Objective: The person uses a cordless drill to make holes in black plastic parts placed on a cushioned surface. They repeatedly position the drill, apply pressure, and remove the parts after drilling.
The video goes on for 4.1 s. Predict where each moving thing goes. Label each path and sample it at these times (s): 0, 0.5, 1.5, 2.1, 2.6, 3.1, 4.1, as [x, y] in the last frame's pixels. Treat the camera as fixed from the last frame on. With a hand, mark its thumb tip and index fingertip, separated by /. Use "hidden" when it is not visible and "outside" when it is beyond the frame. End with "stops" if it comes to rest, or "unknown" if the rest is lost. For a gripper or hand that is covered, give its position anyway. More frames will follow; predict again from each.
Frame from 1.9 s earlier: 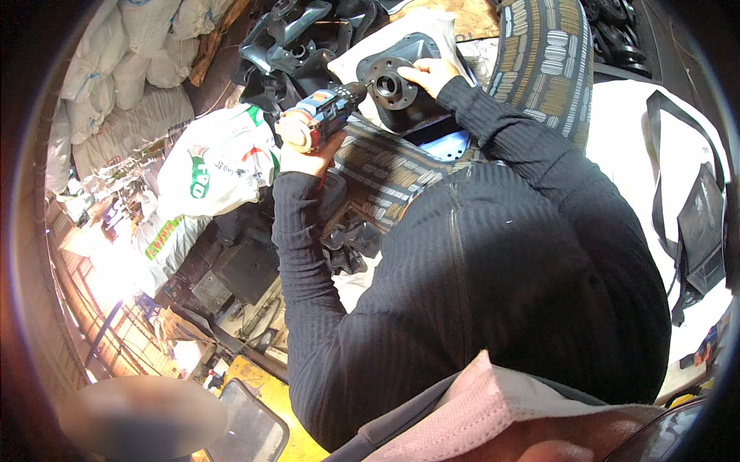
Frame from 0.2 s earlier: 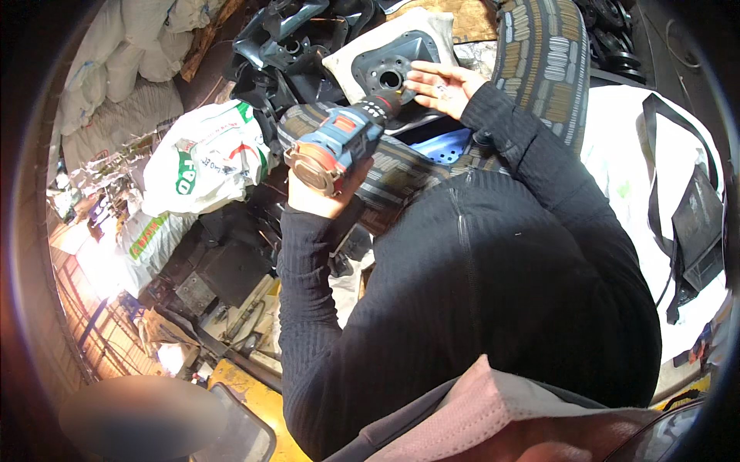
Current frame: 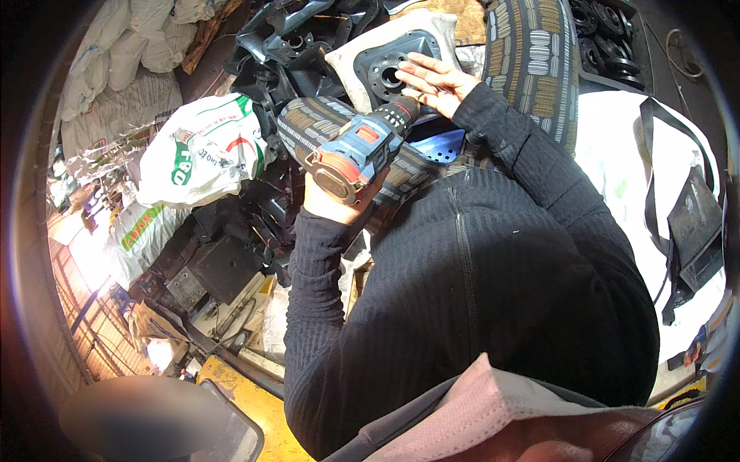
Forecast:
blue cordless drill: [358, 150] [346, 145] [327, 155] [317, 160] [305, 165] [320, 179] [330, 162]
left hand: [382, 171]/[374, 148] [369, 167]/[361, 144] [352, 175]/[344, 153] [338, 180]/[329, 170] [332, 184]/[325, 170] [348, 201]/[339, 185] [353, 179]/[343, 157]
right hand: [428, 76]/[409, 59] [422, 92]/[393, 70] [438, 50]/[434, 59] outside [399, 67]/[380, 100] [393, 87]/[397, 89] [425, 75]/[424, 89]

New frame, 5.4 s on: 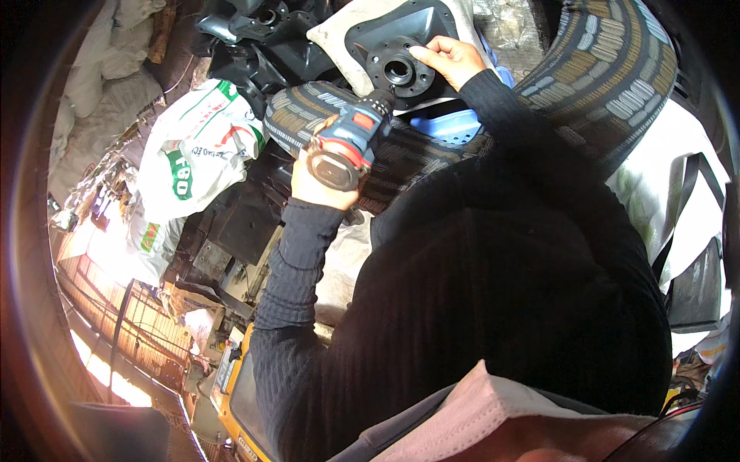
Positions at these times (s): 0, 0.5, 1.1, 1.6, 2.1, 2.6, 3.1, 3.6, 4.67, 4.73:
blue cordless drill: [350, 139] [376, 171] [372, 176] [358, 174] [359, 130] [373, 141] [381, 127] [349, 170] [330, 184] [329, 182]
black plastic horn with metal flange: [400, 62] [400, 56] [400, 56] [400, 56] [401, 51] [400, 53] [403, 44] [408, 48] stops
left hand: [366, 167]/[340, 120] [402, 201]/[383, 167] [399, 200]/[388, 176] [386, 194]/[382, 175] [380, 172]/[362, 133] [388, 163]/[384, 126] [393, 153]/[374, 109] [382, 200]/[374, 186] [365, 226]/[353, 206] [364, 225]/[351, 203]
right hand: [414, 55]/[423, 64] [454, 61]/[427, 41] [436, 76]/[422, 61] [438, 83]/[415, 53] [420, 46]/[427, 51] [415, 57]/[434, 70] [417, 56]/[436, 67] [446, 89]/[422, 33] [444, 120]/[391, 84] [443, 121]/[390, 84]

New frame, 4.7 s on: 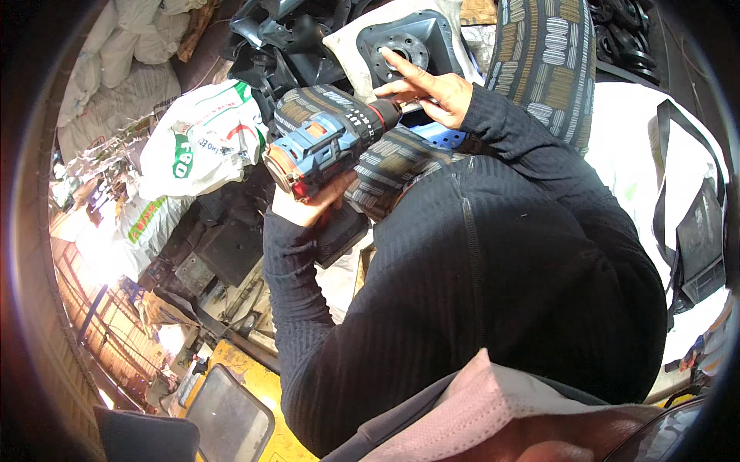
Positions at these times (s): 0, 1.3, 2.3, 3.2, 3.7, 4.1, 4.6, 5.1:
blue cordless drill: [324, 144] [340, 51] [387, 173] [388, 184] stops
black plastic horn with metal flange: [407, 53] [407, 53] [418, 43] outside outside stops
left hand: [351, 179]/[341, 159] [362, 83]/[361, 61] [401, 180]/[384, 138] [455, 214]/[443, 209] [422, 219]/[413, 215] [387, 198]/[378, 198] [362, 191]/[356, 197] [276, 140]/[263, 118]
right hand: [432, 99]/[387, 53] [332, 49]/[336, 42] [424, 27]/[425, 17] [285, 14]/[282, 11] unknown

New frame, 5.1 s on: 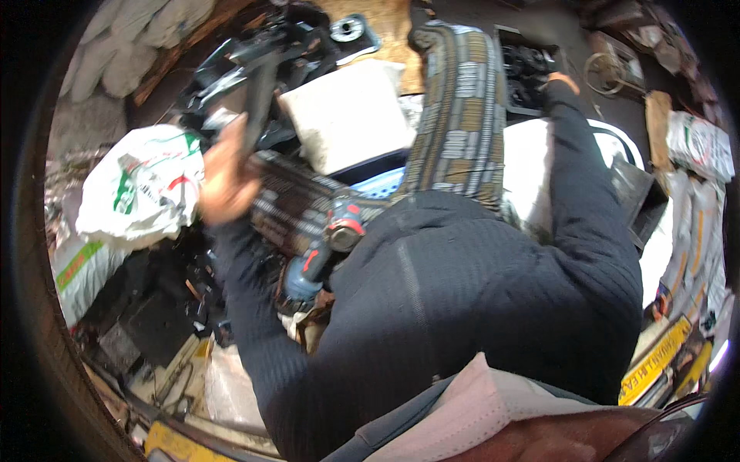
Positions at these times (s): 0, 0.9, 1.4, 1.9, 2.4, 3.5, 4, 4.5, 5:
black plastic horn: [261, 92] [360, 106] [360, 107] [365, 109] [363, 153] stops
handful of silver screws: hidden hidden hidden hidden hidden hidden hidden [575, 74] [354, 119]
left hand: [242, 169]/[238, 140] [357, 148]/[354, 129] [348, 145]/[345, 128] [351, 145]/[347, 128] [284, 277]/[277, 228] [91, 339]/[38, 300] [272, 385]/[264, 405] [302, 201]/[285, 148] [341, 132]/[327, 122]
right hand: [546, 79]/[554, 79] [386, 96]/[393, 83] [640, 175]/[645, 182] [631, 189]/[635, 197] [643, 193]/[643, 198] [637, 186]/[636, 192] [643, 195]/[645, 209] [575, 37]/[578, 54] [352, 88]/[337, 93]

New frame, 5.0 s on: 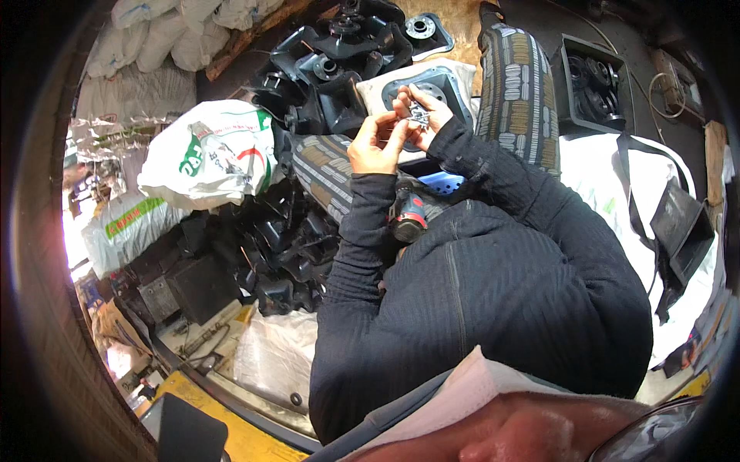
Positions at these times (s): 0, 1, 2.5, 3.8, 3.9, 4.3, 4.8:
blue cordless drill: [408, 215] [408, 215] [408, 215] [408, 215] [408, 215] [404, 207] [349, 107]
black plastic horn: [430, 90] [430, 90] [423, 99] stops
round metal flange: [425, 95] [425, 95] [411, 103] stops
handful of silver screws: [417, 115] [442, 134] hidden hidden hidden hidden hidden
left hand: [405, 125]/[393, 115] [442, 140]/[437, 123] [392, 100]/[392, 98] [400, 93]/[397, 96] [389, 106]/[378, 101] [402, 227]/[386, 186] [364, 132]/[355, 106]
right hand: [417, 85]/[403, 89] [435, 104]/[421, 106] [425, 101]/[430, 110] [430, 94]/[437, 100] [428, 96]/[436, 101] stops

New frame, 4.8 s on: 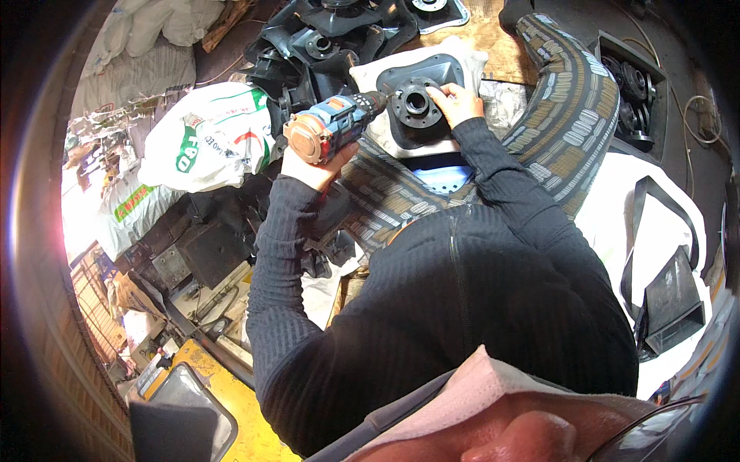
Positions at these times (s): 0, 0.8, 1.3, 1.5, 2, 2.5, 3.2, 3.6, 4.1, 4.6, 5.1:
blue cordless drill: [330, 125] [346, 116] [356, 123] [349, 105] [359, 104] [348, 123] [350, 174] [345, 183] [338, 167] [353, 134] [372, 140]
black plastic horn: [420, 99] [422, 95] [424, 94] [424, 92] [423, 82] [423, 95] [423, 95] [423, 95] [423, 95] [422, 93] [425, 87]
handful of silver screws: hidden hidden hidden hidden hidden [477, 109] [455, 132] [452, 141] hidden hidden hidden
left hand: [350, 146]/[340, 117] [362, 137]/[350, 110] [360, 143]/[353, 110] [357, 130]/[347, 107] [357, 135]/[352, 111] [365, 150]/[354, 119] [369, 197]/[364, 168] [361, 204]/[362, 179] [352, 190]/[351, 165] [361, 163]/[353, 138] [373, 168]/[363, 145]
right hand: [429, 92]/[440, 95] [428, 93]/[439, 96] [428, 93]/[438, 97] [429, 93]/[439, 97] [430, 102]/[438, 104] [470, 83]/[449, 85] [440, 113]/[422, 109] [430, 127]/[420, 124] [463, 97]/[454, 98] [438, 99]/[442, 102] [438, 104]/[442, 108]

